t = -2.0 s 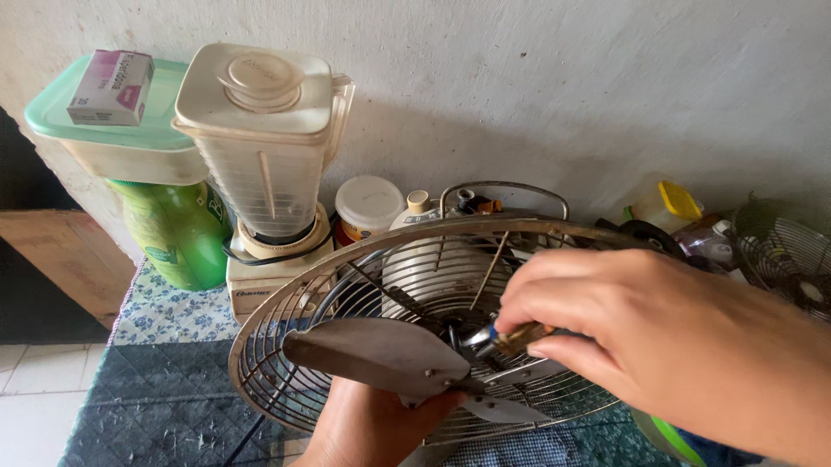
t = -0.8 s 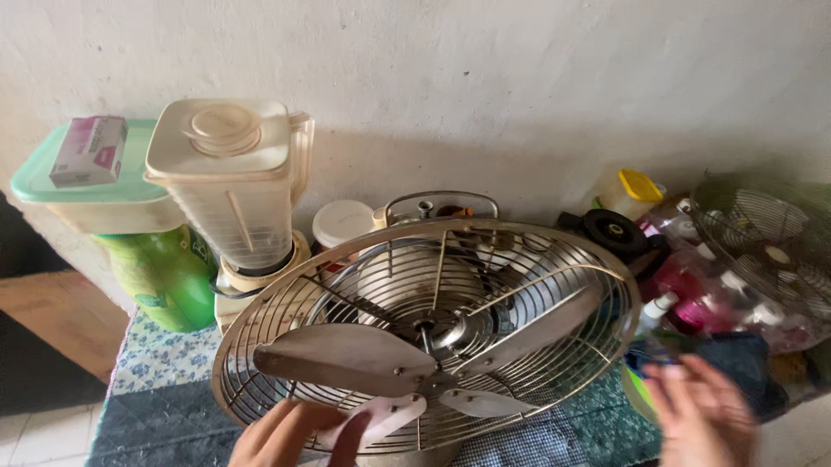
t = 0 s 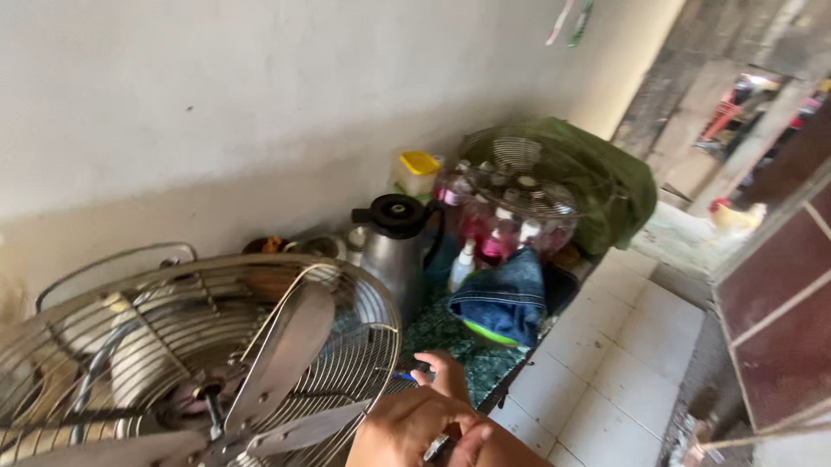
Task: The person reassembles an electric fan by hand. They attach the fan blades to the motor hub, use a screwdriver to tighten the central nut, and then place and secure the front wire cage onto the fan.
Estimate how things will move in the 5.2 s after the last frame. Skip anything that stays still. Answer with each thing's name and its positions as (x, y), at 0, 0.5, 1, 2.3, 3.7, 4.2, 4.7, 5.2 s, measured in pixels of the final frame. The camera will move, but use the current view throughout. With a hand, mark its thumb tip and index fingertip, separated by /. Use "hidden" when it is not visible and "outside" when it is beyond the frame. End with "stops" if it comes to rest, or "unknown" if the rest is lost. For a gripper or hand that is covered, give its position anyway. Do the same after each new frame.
blue-handled screwdriver: (410, 376) (422, 379) (439, 383) stops
front wire fan cage: (517, 179) (517, 179) (517, 179) (531, 179) (443, 276) (465, 395) outside outside
left hand: (477, 437)/(458, 423) (500, 413)/(501, 399) (617, 268)/(613, 246) (587, 200)/(579, 199) outside unknown
right hand: (412, 370)/(416, 352) (540, 304)/(539, 299) (673, 279)/(664, 272) (589, 143)/(556, 158) (629, 132)/(593, 93) (550, 313)/(502, 292) (535, 303)/(476, 262) (448, 452)/(416, 362)

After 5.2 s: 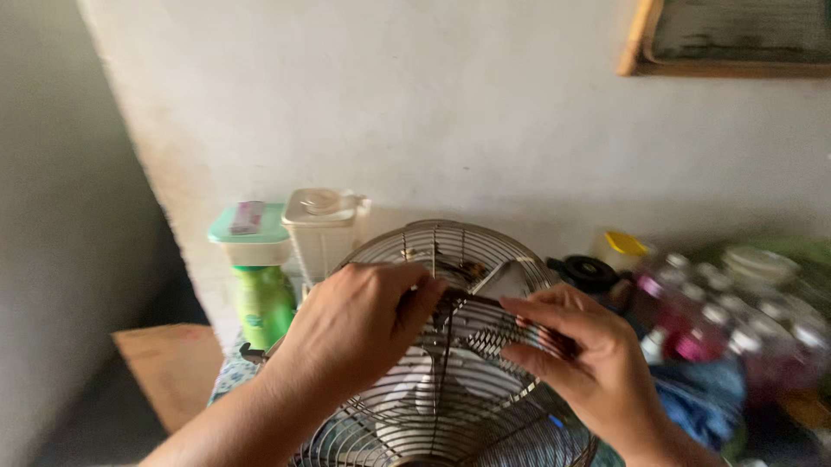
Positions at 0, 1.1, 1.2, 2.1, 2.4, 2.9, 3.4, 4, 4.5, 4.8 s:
front wire fan cage: (435, 402) (416, 352) (416, 349) (424, 346) (424, 344) (425, 346) (422, 343) stops
metal electric fan with blades: (444, 311) (444, 311) (444, 311) (444, 311) (444, 311) (444, 311) (444, 311) (433, 323) stops
left hand: (433, 288)/(414, 302) (383, 275)/(389, 228) (385, 277)/(389, 228) (391, 279)/(386, 236) (392, 281)/(384, 237) (390, 287)/(380, 242) (385, 289)/(374, 242) (397, 277)/(396, 240) (416, 318)/(414, 228) (416, 320)/(409, 230)
right hand: (506, 356)/(502, 307) (490, 303)/(480, 229) (488, 303)/(480, 230) (487, 301)/(478, 232) (486, 301)/(476, 231) (483, 304)/(473, 235) (479, 303)/(469, 234) (474, 307)/(474, 236) (470, 312)/(455, 235) (471, 313)/(461, 238)

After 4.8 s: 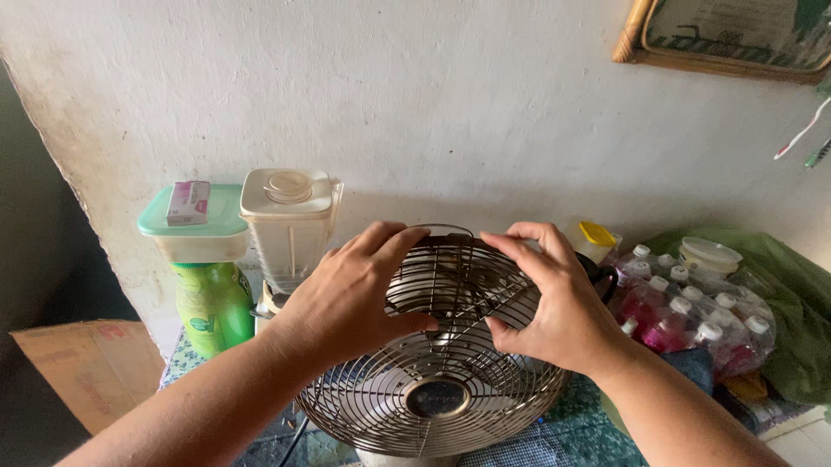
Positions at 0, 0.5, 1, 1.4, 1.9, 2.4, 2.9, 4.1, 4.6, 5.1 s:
front wire fan cage: (434, 357) (438, 358) (442, 360) (445, 358) (446, 357) (446, 356) (441, 351) (427, 353) (422, 354) (401, 340)
metal electric fan with blades: (434, 332) (435, 329) (439, 332) (440, 331) (442, 330) (440, 330) (437, 327) (424, 331) (418, 334) (398, 326)
left hand: (430, 334)/(420, 224) (416, 328)/(403, 216) (424, 322)/(409, 214) (433, 316)/(415, 212) (429, 317)/(413, 215) (427, 319)/(408, 220) (426, 325)/(406, 223) (407, 329)/(391, 215) (391, 333)/(378, 222) (552, 381)/(580, 269)
right hand: (490, 324)/(486, 238) (500, 311)/(497, 228) (499, 311)/(494, 229) (502, 308)/(497, 227) (503, 308)/(496, 227) (499, 310)/(495, 229) (495, 314)/(498, 232) (571, 349)/(574, 323) (563, 352)/(554, 342) (568, 347)/(560, 338)

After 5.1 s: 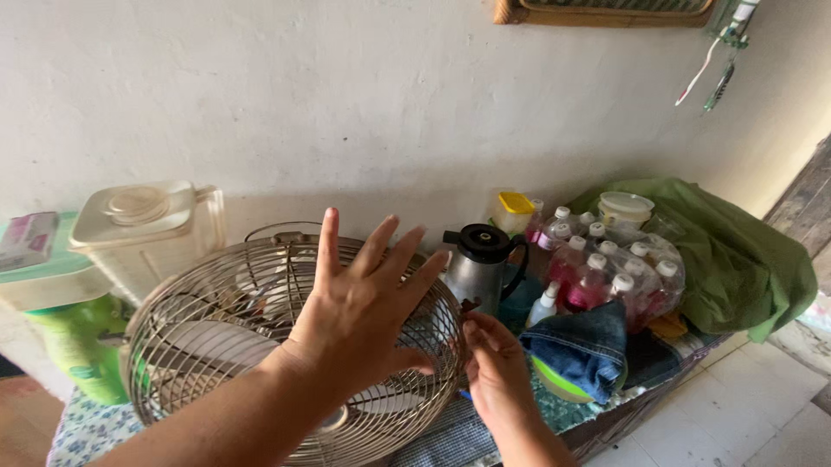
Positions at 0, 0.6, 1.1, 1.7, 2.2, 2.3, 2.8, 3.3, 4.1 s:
front wire fan cage: (296, 357) (290, 344) (299, 343) (295, 350) (305, 353) (314, 354) (276, 408) (246, 456) (240, 466)
metal electric fan with blades: (299, 340) (296, 329) (302, 329) (297, 334) (306, 337) (311, 337) (262, 393) (229, 442) (223, 446)
left hand: (435, 376)/(446, 251) (417, 372)/(439, 257) (422, 373)/(435, 257) (423, 374)/(436, 256) (430, 359)/(443, 251) (418, 350)/(428, 257) (139, 434)/outside (100, 423)/(106, 389) (129, 466)/(128, 391)
right hand: (475, 327)/(467, 320) (467, 334)/(467, 313) (419, 375)/(467, 295) (427, 376)/(462, 295) (434, 358)/(462, 290) (438, 359)/(466, 293) (328, 391)/(347, 304) outside/(1, 400) outside/(17, 413)

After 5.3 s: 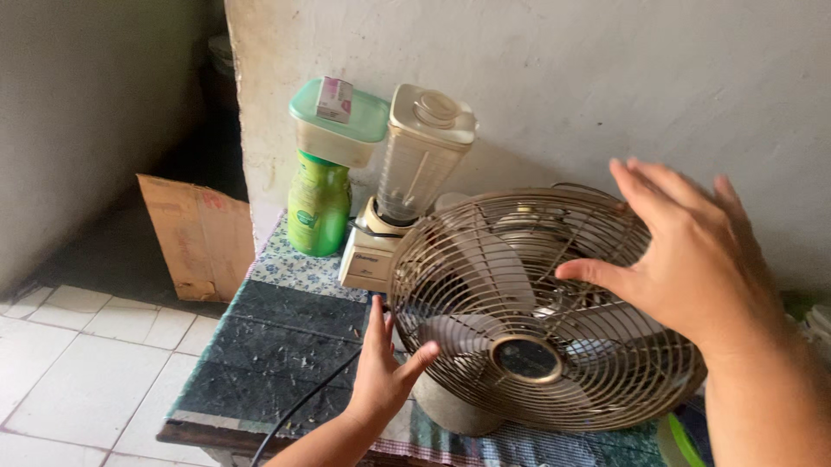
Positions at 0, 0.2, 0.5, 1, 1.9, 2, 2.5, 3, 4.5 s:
front wire fan cage: (543, 322) (540, 320) (539, 317) (510, 307) (485, 290) (495, 284) (530, 284) (539, 282) (551, 295)
metal electric fan with blades: (539, 305) (537, 302) (536, 299) (509, 291) (494, 278) (504, 276) (538, 279) (548, 274) (545, 280)
left hand: (435, 345)/(374, 296) (442, 347)/(377, 294) (439, 344)/(383, 296) (433, 352)/(403, 335) (677, 440)/(709, 418) (684, 390)/(709, 365) (637, 394)/(672, 359) (644, 397)/(678, 352) (621, 307)/(692, 305)
right hand: (552, 277)/(600, 166) (564, 268)/(600, 208) (558, 257)/(590, 204) (765, 300)/(796, 274) (596, 446)/(603, 411) (594, 435)/(604, 396) (596, 405)/(608, 376) (605, 399)/(625, 368) (600, 398)/(611, 378)

